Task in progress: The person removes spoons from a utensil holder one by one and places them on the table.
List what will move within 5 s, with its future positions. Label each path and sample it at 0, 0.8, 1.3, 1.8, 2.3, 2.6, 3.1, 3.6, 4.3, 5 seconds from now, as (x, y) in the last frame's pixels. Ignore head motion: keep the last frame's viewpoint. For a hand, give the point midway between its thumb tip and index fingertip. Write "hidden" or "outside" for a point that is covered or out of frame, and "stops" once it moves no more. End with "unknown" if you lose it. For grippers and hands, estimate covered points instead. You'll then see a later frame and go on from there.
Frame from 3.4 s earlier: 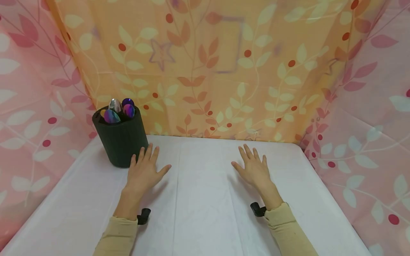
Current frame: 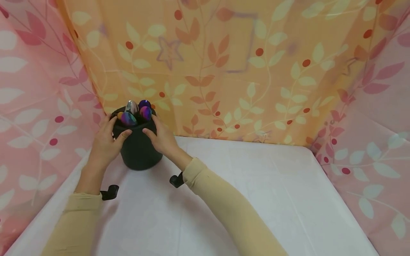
dark green utensil holder: (138, 142) (179, 151) (199, 157) stops
iridescent pink-blue spoon: (146, 113) (146, 113) (146, 113) (146, 113) (146, 113) (146, 113) (218, 133) (223, 127) (249, 117) (250, 149)
left hand: (120, 123) (164, 131) (189, 137) (193, 139) stops
right hand: (145, 121) (189, 131) (213, 137) (221, 139) (226, 134) (224, 130) (223, 130) (228, 122) (272, 100) (264, 127)

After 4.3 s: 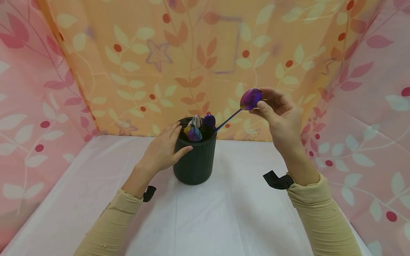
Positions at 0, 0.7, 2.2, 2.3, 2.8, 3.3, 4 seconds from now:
iridescent pink-blue spoon: (238, 112) (240, 144) (221, 171) (221, 171) (220, 175) stops
right hand: (258, 98) (252, 125) (223, 150) (223, 152) (221, 155) (224, 156) (225, 131)

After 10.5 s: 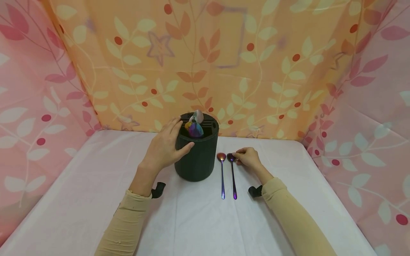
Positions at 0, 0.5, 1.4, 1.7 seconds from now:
right hand: (234, 154) (236, 140) (204, 130) (196, 129)

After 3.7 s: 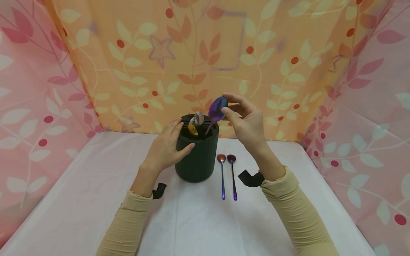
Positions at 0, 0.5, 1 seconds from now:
ornate iridescent spoon: (216, 114) (229, 111) (255, 114)
right hand: (222, 103) (246, 91) (276, 95)

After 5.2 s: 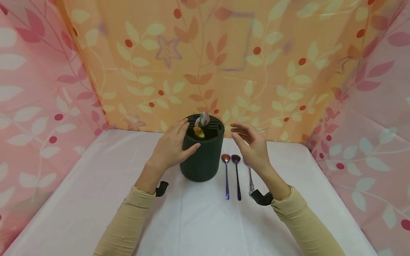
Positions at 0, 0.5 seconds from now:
right hand: (232, 131) (205, 131)

